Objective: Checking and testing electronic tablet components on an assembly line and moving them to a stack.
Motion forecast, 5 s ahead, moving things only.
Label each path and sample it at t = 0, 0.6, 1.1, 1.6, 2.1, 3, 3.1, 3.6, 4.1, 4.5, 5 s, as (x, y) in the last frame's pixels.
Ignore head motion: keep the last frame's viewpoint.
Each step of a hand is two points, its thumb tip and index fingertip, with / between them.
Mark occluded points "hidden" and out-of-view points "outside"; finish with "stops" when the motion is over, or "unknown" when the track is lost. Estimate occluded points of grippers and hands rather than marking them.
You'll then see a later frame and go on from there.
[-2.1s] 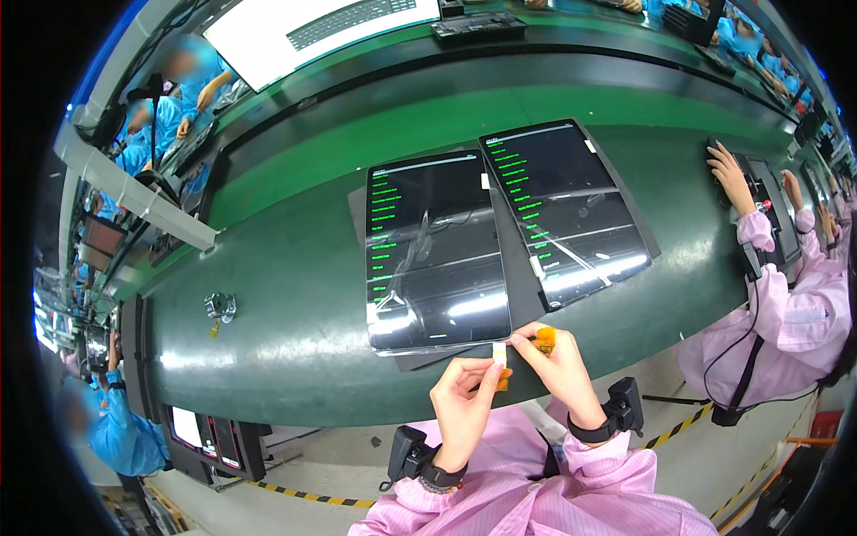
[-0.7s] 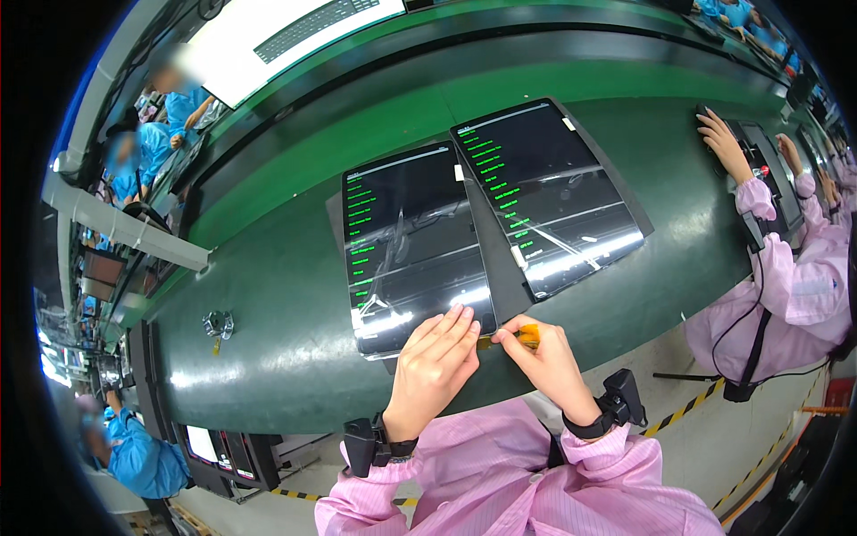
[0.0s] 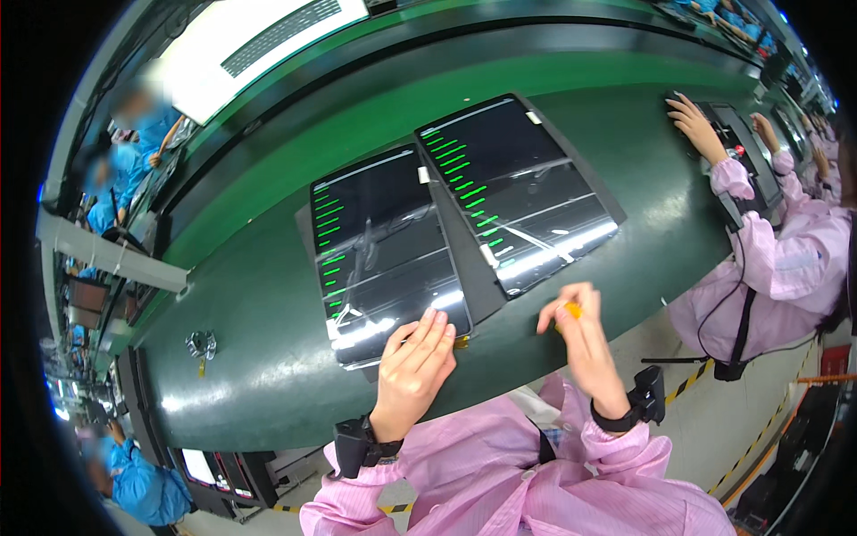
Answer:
test card with yellow tab: (573, 311) (622, 244) (620, 245) (621, 257) (625, 260) (610, 265) (609, 266) (600, 269) stops
left hand: (442, 345)/(450, 330) (436, 342)/(445, 327) (436, 341)/(445, 326) (477, 341)/(489, 309) (597, 260)/(595, 229) (605, 248)/(594, 215) (603, 244)/(588, 209) (337, 329)/(336, 309) (334, 334)/(317, 301) (337, 325)/(324, 302) (324, 325)/(321, 303)
right hand: (565, 308)/(552, 321) (615, 242)/(617, 249) (613, 241)/(617, 251) (618, 227)/(612, 230) (611, 236)/(606, 240) (621, 234)/(622, 236) (621, 233)/(623, 236) (624, 230)/(623, 234) (637, 206)/(635, 184) (638, 222)/(635, 202) (541, 290)/(532, 267)

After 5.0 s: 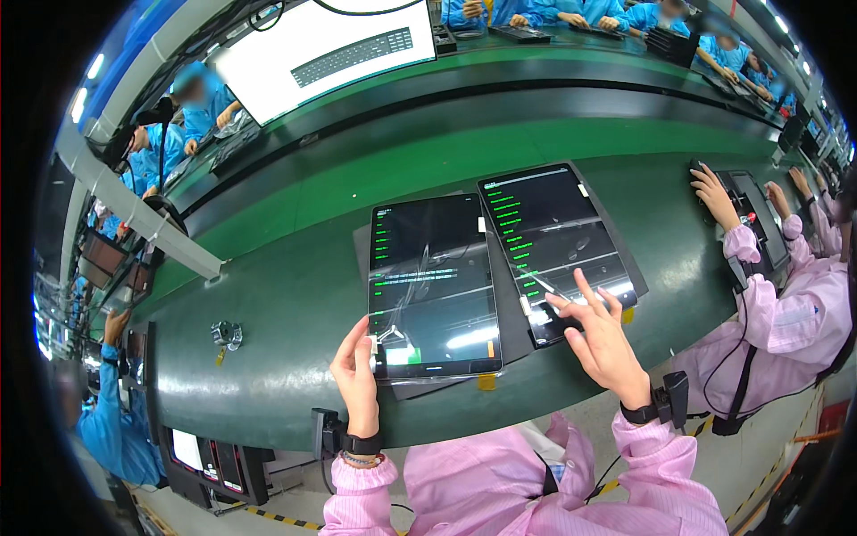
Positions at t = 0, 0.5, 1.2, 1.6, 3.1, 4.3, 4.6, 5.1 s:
black tablet on foam pad: (433, 284) (430, 286) (435, 295) (416, 338) stops
black tablet on foam pad: (557, 251) (557, 251) (561, 256) (548, 300) (545, 307) (540, 304) (542, 303) (547, 304)
left hand: (365, 339)/(364, 319) (362, 337)/(365, 319) (361, 351)/(374, 339) (313, 369)/(328, 361) (513, 200)/(487, 212) (405, 168)/(424, 187) (434, 189)/(440, 212) (515, 189)/(490, 213)
right hand: (569, 332)/(564, 311) (533, 348)/(554, 294) (660, 281)/(651, 269) (657, 311)/(642, 303) (611, 371)/(622, 346) (621, 371)/(626, 354) (628, 369)/(631, 354) (620, 387)/(624, 355)

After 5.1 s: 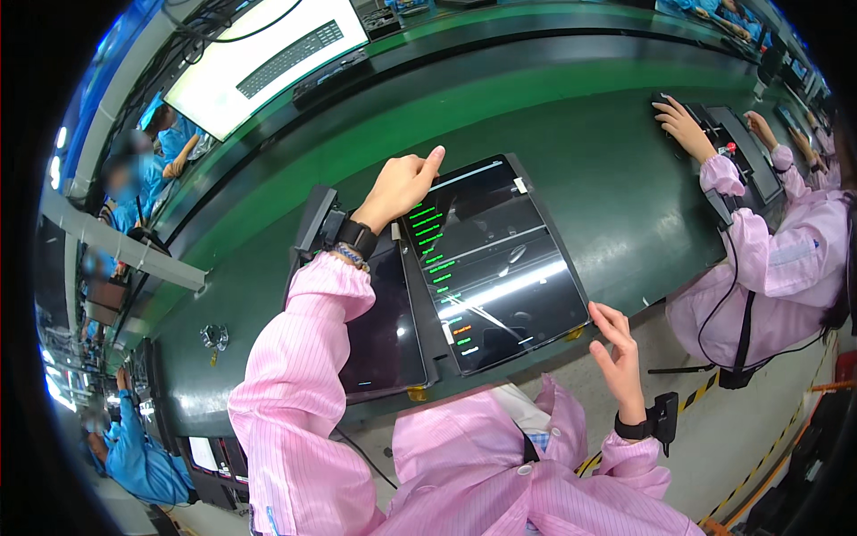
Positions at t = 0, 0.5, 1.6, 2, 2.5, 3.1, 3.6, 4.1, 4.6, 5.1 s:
black tablet on foam pad: (494, 261) (496, 273) (498, 277) (499, 279) (500, 280) (501, 288) (500, 282) (498, 271) (476, 271) (476, 271)
test card with yellow tab: (576, 334) (576, 334) (577, 355) (579, 352) (583, 344) hidden hidden (586, 346) stops
left hand: (440, 149)/(428, 178) (429, 151)/(428, 181) (543, 295)/(569, 196) unknown
right hand: (589, 345)/(590, 308) (581, 341)/(587, 325) (573, 348)/(572, 349) (577, 357)/(580, 353) (577, 346)/(585, 313) (574, 346)/(585, 317) (577, 345)/(588, 318) (592, 349)/(600, 322) (523, 365)/(512, 338) (509, 358)/(489, 340)

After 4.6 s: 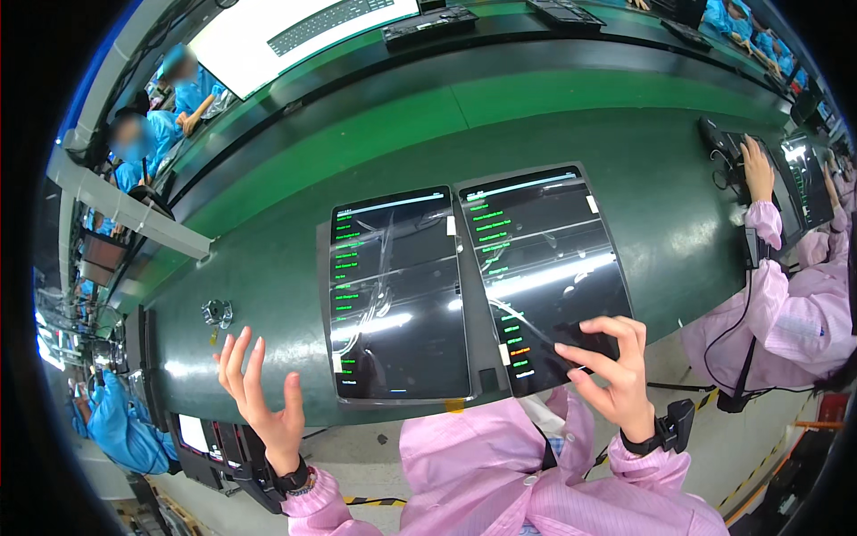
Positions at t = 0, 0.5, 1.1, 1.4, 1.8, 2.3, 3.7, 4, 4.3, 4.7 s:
left hand: (289, 372)/(260, 340) (270, 371)/(252, 342) (331, 216)/(341, 196) (322, 251)/(349, 254) (326, 244)/(348, 232) (324, 264)/(350, 244) (440, 427)/(446, 384) (438, 423)/(442, 380) unknown
right hand: (570, 377)/(566, 350) (559, 369)/(543, 350) (568, 407)/(553, 394) (642, 328)/(627, 310) (500, 189)/(492, 176) (505, 205)/(498, 197) (632, 336)/(632, 289) (628, 342)/(632, 291) (623, 344)/(632, 291) (631, 337)/(635, 292)

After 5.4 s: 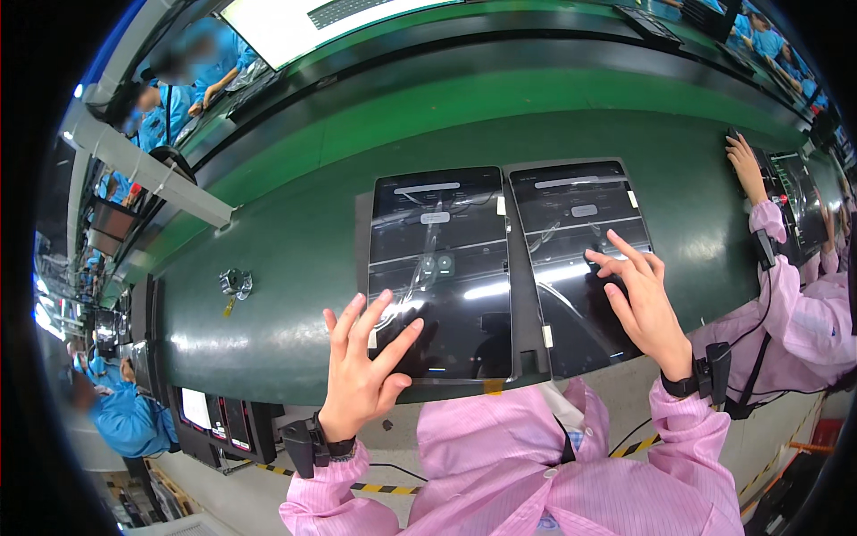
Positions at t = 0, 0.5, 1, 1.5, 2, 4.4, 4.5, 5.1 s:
black tablet on foam pad: (439, 272) (439, 272) (439, 272) (439, 272) (439, 272) (401, 107) (399, 99) (327, 101)
black tablet on foam pad: (585, 265) (585, 265) (585, 265) (585, 265) (585, 265) (527, 89) (522, 83) (426, 71)
test card with yellow tab: hidden hidden hidden hidden (647, 356) (630, 309) (631, 312) (646, 300)
left hand: (413, 377)/(418, 327) (413, 295)/(421, 264) unknown
right hand: (612, 288)/(606, 271) (641, 289)/(636, 272) (646, 288)/(643, 277) (646, 291)/(640, 272) (668, 350)/(653, 353) (622, 310)/(615, 309) (623, 314)/(616, 313) (636, 308)/(625, 315)

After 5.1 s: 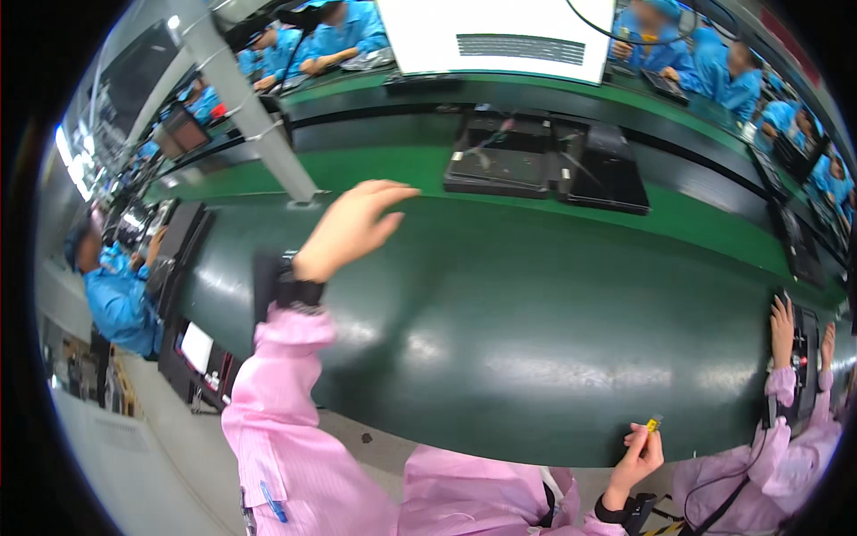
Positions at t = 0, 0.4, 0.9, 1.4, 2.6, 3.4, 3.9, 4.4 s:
test card with yellow tab: (653, 423) (652, 416) (652, 417) (651, 420) (746, 318) stops
small shiny metal fixture: (296, 274) (302, 274) (325, 271) (323, 270) (464, 265) hidden hidden hidden
left hand: (390, 219)/(408, 192) (304, 284)/(291, 248) (335, 279)/(315, 252) (332, 281)/(313, 257) (719, 251)/(718, 237) (748, 255)/(734, 234) (745, 256)/(729, 235) (755, 239)/(744, 243)
right hand: (643, 428)/(632, 431) (645, 422)/(632, 426) (647, 421)/(635, 425) (646, 423)/(635, 428) (745, 316)/(734, 312) stops

